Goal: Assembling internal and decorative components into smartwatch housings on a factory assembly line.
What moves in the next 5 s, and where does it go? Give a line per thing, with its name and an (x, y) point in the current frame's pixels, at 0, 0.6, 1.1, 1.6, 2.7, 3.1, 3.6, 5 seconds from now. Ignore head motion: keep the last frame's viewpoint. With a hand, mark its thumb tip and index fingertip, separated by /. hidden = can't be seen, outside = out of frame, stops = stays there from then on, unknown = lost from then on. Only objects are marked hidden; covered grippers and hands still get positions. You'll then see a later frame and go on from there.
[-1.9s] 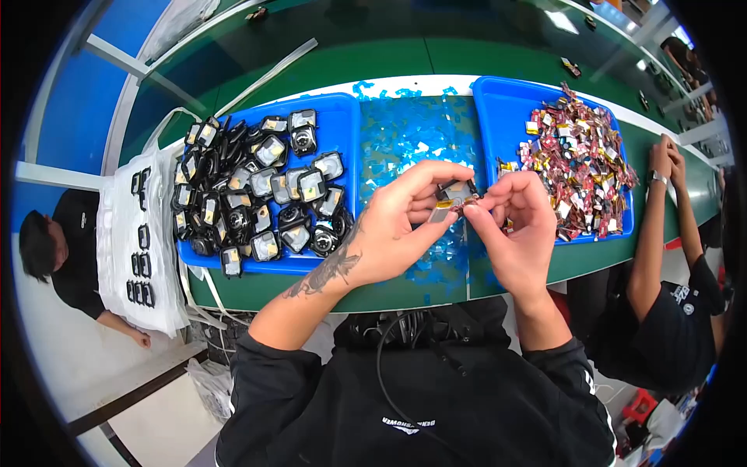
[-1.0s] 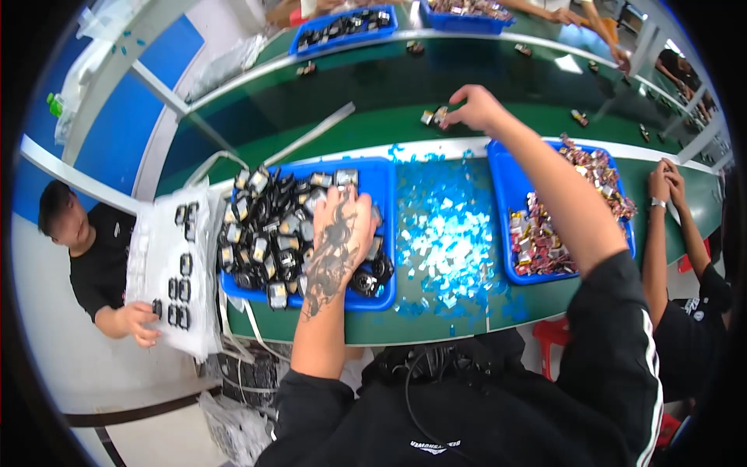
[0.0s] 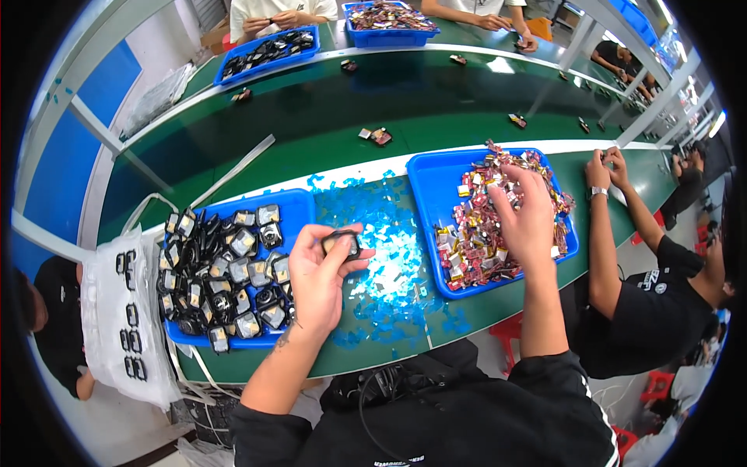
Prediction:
black smartwatch housing: (341, 246) (348, 260) (345, 265) (348, 260) (350, 246) (367, 248) (371, 249) (377, 263)
red circuit board with battery: hidden (369, 308) (379, 284) (380, 268) (373, 275) (369, 276) (372, 273) (393, 273)
left hand: (338, 234)/(341, 227) (408, 280)/(411, 260) (405, 282)/(405, 272) (401, 270)/(398, 261) (378, 254)/(373, 212) (392, 262)/(395, 226) (397, 265)/(398, 227) (404, 280)/(408, 241)
right hand: (503, 179)/(508, 175) (419, 263)/(423, 236) (416, 256)/(416, 263) (414, 255)/(406, 240) (416, 253)/(411, 244) (403, 254)/(403, 245) (402, 253)/(406, 247) (418, 265)/(429, 247)

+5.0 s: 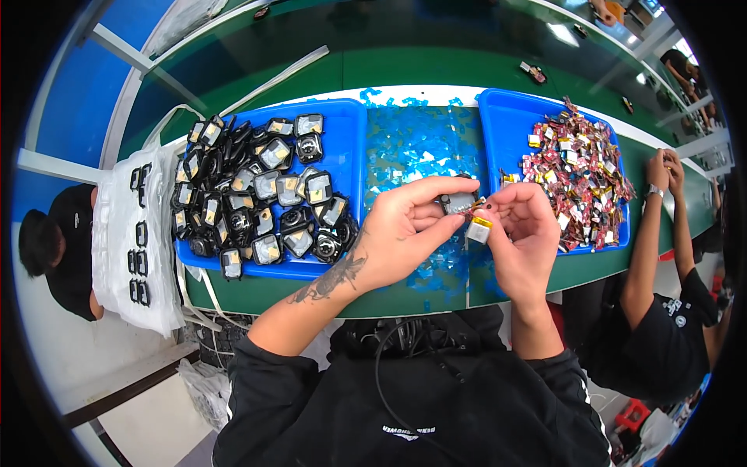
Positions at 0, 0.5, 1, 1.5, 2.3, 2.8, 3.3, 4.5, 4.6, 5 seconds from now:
black smartwatch housing: (458, 202) (458, 204) (458, 200) (446, 154) (491, 61) stops
red circuit board with battery: (476, 219) (477, 212) (478, 215) (463, 165) (488, 56) stops
black smartwatch housing: hidden hidden hidden hidden (373, 148) (412, 177) (435, 182) (422, 178) (425, 179) (443, 178)
red circuit board with battery: hidden hidden hidden hidden hidden (533, 158) (490, 217) (460, 193) (458, 196) (466, 197)
left hand: (458, 227)/(469, 183) (460, 226)/(473, 180) (461, 218)/(474, 178) (432, 182)/(417, 133) (367, 146)/(367, 132) (420, 172)/(418, 159) (461, 222)/(482, 189) (450, 211)/(446, 199) (447, 210)/(451, 192) (434, 197)/(434, 141)
right hand: (476, 213)/(492, 195) (480, 214)/(499, 213) (472, 208)/(498, 186) (469, 167)/(478, 131) (533, 130)/(534, 125) (526, 168)/(530, 160) (497, 190)/(493, 182) (464, 196)/(467, 188) (459, 199)/(459, 192) (468, 194)/(468, 183)

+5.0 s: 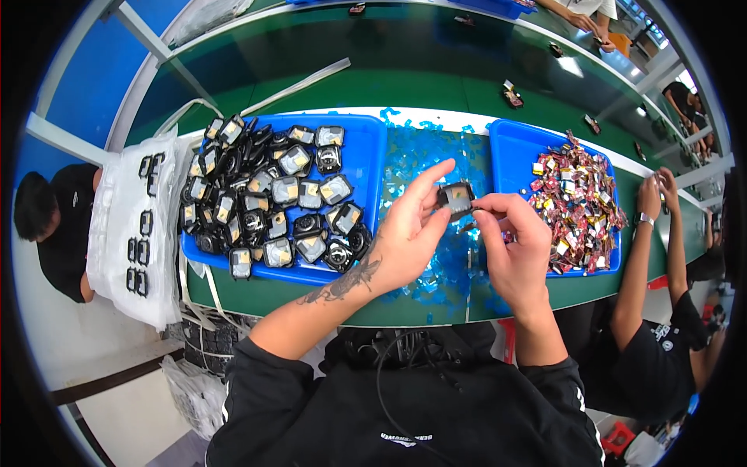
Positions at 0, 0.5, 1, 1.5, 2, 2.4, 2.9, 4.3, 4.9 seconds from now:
black smartwatch housing: (456, 198) (469, 202) (475, 201) (467, 195) (470, 209) (469, 221) (474, 218) hidden (491, 92)
red circuit board with battery: (476, 217) (471, 232) (474, 242) (475, 225) (480, 241) (480, 240) (489, 230) hidden (489, 87)
black smartwatch housing: hidden hidden hidden hidden hidden hidden hidden (358, 171) (425, 188)
left hand: (447, 216)/(451, 164) (466, 223)/(474, 185) (462, 228)/(476, 188) (460, 213)/(471, 174) (460, 238)/(474, 221) (463, 253)/(472, 234) (467, 240)/(480, 204) (355, 175)/(353, 164) (412, 168)/(431, 170)
right hand: (478, 215)/(479, 205) (473, 214)/(477, 208) (473, 218)/(480, 214) (486, 230)/(497, 219) (487, 242)/(487, 234) (485, 242)/(493, 227) (485, 229)/(502, 222) (436, 94)/(444, 87) (516, 184)/(519, 177)

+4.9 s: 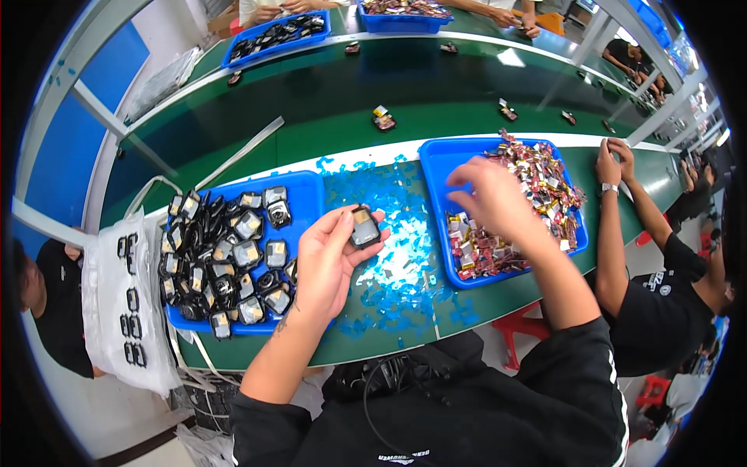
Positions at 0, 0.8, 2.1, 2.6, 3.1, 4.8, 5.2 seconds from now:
black smartwatch housing: (363, 226) (347, 228) (365, 229) (365, 230) (381, 233) (396, 247) (408, 243)
red circuit board with battery: hidden (393, 242) (374, 254) (370, 257) (382, 270) (394, 254) (407, 258)
left hand: (345, 212)/(365, 208) (414, 261)/(407, 230) (384, 238)/(378, 192) (399, 248)/(394, 206) (398, 252)/(401, 213) (410, 260)/(416, 218) (409, 262)/(412, 217)
right hand: (455, 197)/(456, 189) (460, 216)/(460, 210) (417, 245)/(412, 234) (406, 236)/(407, 231) (415, 237)/(425, 235) (427, 246)/(437, 233) (423, 249)/(436, 219)

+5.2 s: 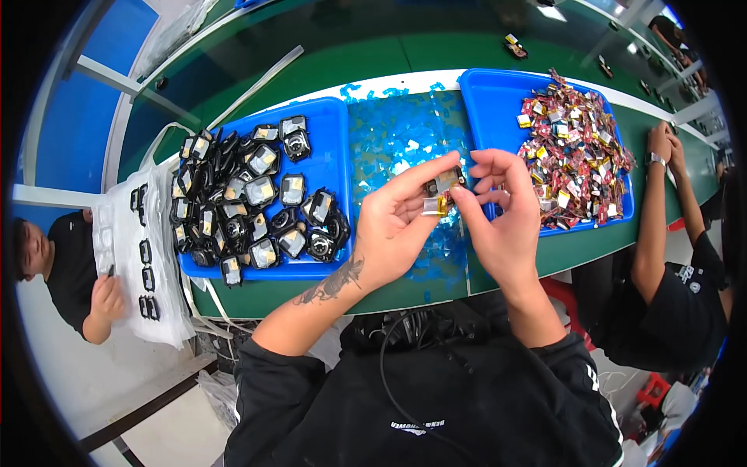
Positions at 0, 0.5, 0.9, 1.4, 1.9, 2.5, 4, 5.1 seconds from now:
black smartwatch housing: (444, 182) (358, 115) (426, 42) (437, 26) stops
red circuit board with battery: (441, 202) (369, 124) (419, 35) (433, 21) stops
black smartwatch housing: hidden hidden (294, 183) (365, 163) (401, 185) (407, 199) (406, 206) (410, 214)
red circuit board with battery: hidden hidden hidden (527, 125) (477, 168) (480, 193) (454, 185) (463, 211)
left hand: (442, 205)/(447, 152) (359, 153)/(347, 114) (299, 189)/(281, 176) (370, 148)/(381, 135) (438, 194)/(458, 168) (451, 212)/(449, 193) (444, 201)/(444, 192) (447, 212)/(452, 197)
right hand: (459, 190)/(475, 157) (443, 115)/(438, 80) (435, 54)/(444, 35) (527, 130)/(528, 115) (485, 138)/(472, 130) (494, 141)/(458, 125) (459, 200)/(462, 184) (469, 204)/(469, 186)

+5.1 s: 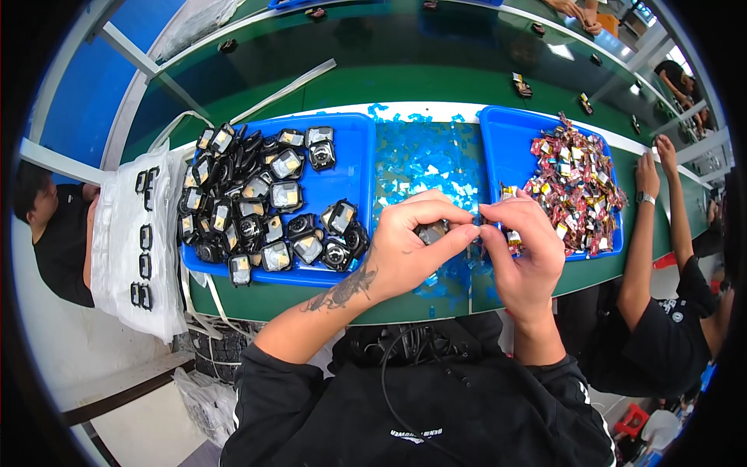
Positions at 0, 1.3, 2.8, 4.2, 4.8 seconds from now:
red circuit board with battery: (480, 233) (469, 235) (462, 249) (467, 255) (459, 211)
left hand: (466, 234)/(470, 220) (449, 207)/(463, 202) (470, 231)/(472, 231) (473, 247)/(473, 248) (459, 233)/(466, 217)
right hand: (486, 228)/(489, 212) (502, 218)/(501, 204) (480, 220)/(487, 211) (484, 232)/(489, 226) (479, 231)/(484, 228)

